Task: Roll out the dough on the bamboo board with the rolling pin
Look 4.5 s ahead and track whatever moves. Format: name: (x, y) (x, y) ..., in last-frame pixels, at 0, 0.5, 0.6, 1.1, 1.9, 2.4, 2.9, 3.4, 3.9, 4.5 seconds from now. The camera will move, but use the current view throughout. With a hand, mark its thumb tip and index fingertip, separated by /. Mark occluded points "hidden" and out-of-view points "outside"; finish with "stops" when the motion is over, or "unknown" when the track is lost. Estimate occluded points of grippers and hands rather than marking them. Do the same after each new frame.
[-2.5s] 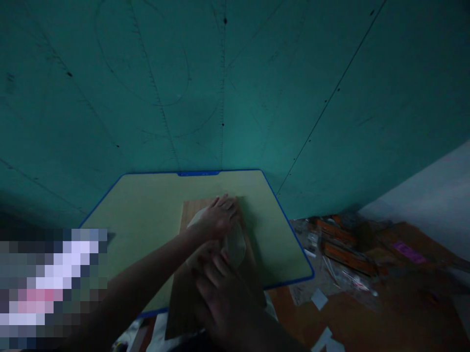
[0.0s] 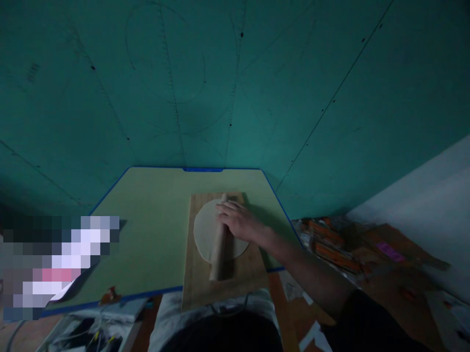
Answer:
wooden rolling pin: (219, 236) (232, 242) (228, 240) (210, 228) (205, 224) (212, 233) (210, 233) (211, 221) (213, 225) (214, 236)
right hand: (226, 219)/(216, 219) (246, 225)/(236, 223) (246, 224)/(238, 222) (227, 227)/(223, 226) (210, 195)/(207, 186) (222, 218)/(220, 204) (221, 223)/(221, 208) (220, 210)/(220, 197) (223, 222)/(223, 206) (224, 251)/(222, 226)

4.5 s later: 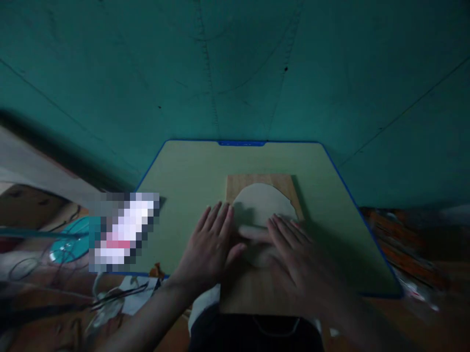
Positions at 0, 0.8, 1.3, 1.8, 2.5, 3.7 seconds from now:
wooden rolling pin: (251, 233) (245, 224) (240, 234) (251, 208) (250, 209) (226, 246)
left hand: (244, 244)/(235, 208) (234, 225)/(230, 202) (230, 236)/(228, 209) (250, 186)/(247, 177) (250, 184)/(247, 175) (218, 233)/(224, 208)
right hand: (264, 254)/(261, 221) (258, 241)/(252, 214) (246, 270)/(250, 228) (255, 196)/(263, 180) unknown

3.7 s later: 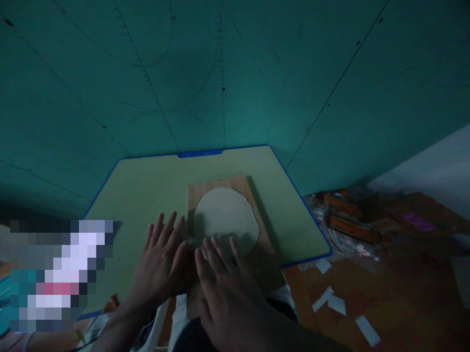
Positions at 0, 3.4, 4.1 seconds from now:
wooden rolling pin: (192, 250) (214, 225) (221, 223)
left hand: (185, 241)/(189, 215) (200, 246)/(195, 218) (221, 238)/(213, 212)
right hand: (198, 286)/(198, 244) (243, 217)/(235, 212) (224, 204)/(223, 188)

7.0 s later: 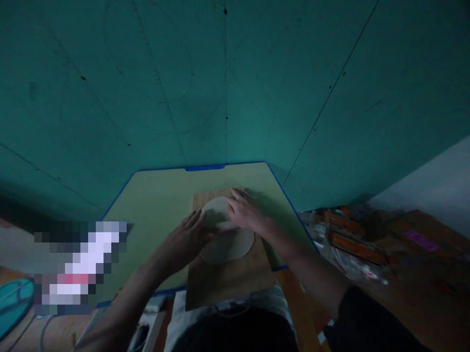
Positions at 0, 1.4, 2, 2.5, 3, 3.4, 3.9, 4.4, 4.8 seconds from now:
wooden rolling pin: (218, 227) (222, 263) (215, 245) (223, 240) (228, 237) (230, 224) (237, 215) (227, 226) (230, 214)
left hand: (202, 229)/(209, 212) (217, 288)/(209, 254) (211, 252)/(203, 229) (215, 231)/(208, 216) (222, 231)/(217, 213) (224, 199)/(222, 195) (230, 184)/(230, 187) (219, 208)/(219, 197) (225, 186)/(225, 189)
right hand: (227, 206)/(224, 199) (235, 259)/(234, 234) (224, 227)/(224, 216) (232, 217)/(232, 207) (235, 238)/(234, 218) (241, 217)/(241, 206) (244, 205)/(248, 195) (228, 234)/(235, 212) (236, 214)/(243, 200)

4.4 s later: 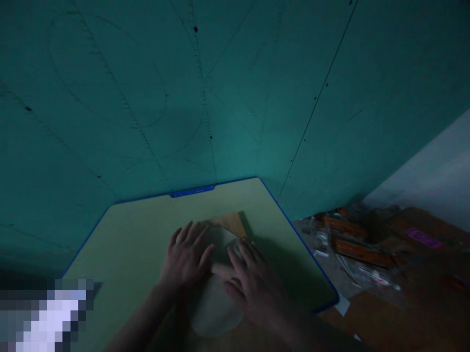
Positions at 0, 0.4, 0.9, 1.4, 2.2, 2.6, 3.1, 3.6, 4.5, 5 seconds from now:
wooden rolling pin: (220, 269) (223, 250) (232, 246) (224, 255) (233, 247) (238, 238) (225, 244) (232, 253) (222, 243) (229, 249)
left hand: (210, 245)/(209, 229) (214, 217)/(216, 218) (225, 211)/(224, 208) (216, 235)/(217, 221) (230, 221)/(230, 213) (241, 212)/(240, 208) (211, 244)/(207, 226) (223, 285)/(222, 257) (205, 259)/(206, 238) (236, 299)/(241, 264)
right hand: (222, 282)/(228, 248) (231, 251)/(237, 230) (237, 247)/(243, 226) (221, 290)/(228, 248) (233, 271)/(237, 235) (245, 250)/(250, 225) (233, 234)/(239, 215) (245, 229)/(242, 216) (221, 212)/(220, 203) (226, 219)/(223, 207)

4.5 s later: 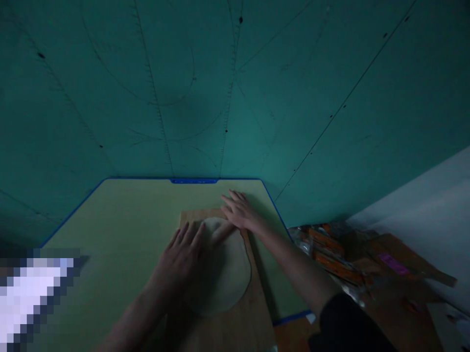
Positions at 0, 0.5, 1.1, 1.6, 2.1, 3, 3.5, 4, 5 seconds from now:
wooden rolling pin: (219, 236) (226, 243) (225, 245) (221, 250) (197, 259) (192, 224) (189, 244) (212, 246) (208, 258)
left hand: (201, 248)/(204, 228) (228, 291)/(237, 259) (244, 305)/(251, 280) (235, 317)/(238, 274) (212, 329)/(219, 291) (180, 234)/(187, 222) (191, 227)/(196, 216) (201, 213)/(206, 208) (196, 297)/(190, 254)
right hand: (222, 206)/(221, 197) (226, 213)/(224, 201) (226, 214)/(223, 203) (203, 213)/(201, 203) (167, 219)/(160, 210) (201, 252)/(204, 221) (185, 295)/(186, 248) (216, 242)/(224, 223) (225, 261)/(228, 232)

